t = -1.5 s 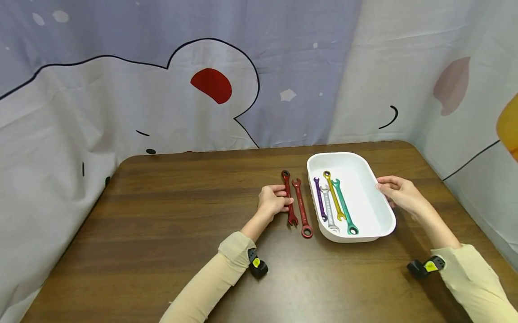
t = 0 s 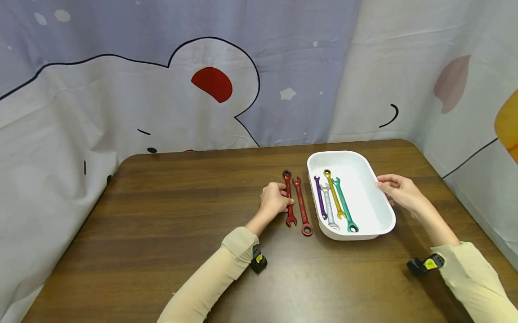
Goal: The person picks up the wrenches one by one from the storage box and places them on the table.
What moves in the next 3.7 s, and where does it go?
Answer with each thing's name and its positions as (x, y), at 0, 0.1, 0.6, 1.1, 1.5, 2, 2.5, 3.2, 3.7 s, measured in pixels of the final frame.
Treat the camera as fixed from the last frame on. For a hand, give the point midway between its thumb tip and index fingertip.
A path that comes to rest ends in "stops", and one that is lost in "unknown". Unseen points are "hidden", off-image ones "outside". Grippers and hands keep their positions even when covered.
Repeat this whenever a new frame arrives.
left hand: (287, 193) (287, 193) (287, 193) (286, 194) (285, 194) (292, 193) (301, 191) (314, 192) (321, 192)

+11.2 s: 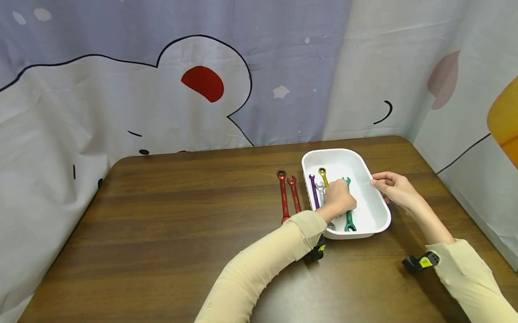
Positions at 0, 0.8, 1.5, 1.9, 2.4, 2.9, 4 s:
green ratchet wrench: (349, 205) (350, 204) (353, 202) (354, 201) (350, 197) (348, 196) (334, 189)
left hand: (344, 200) (345, 200) (348, 200) (349, 195) (347, 188) (344, 187) (331, 179)

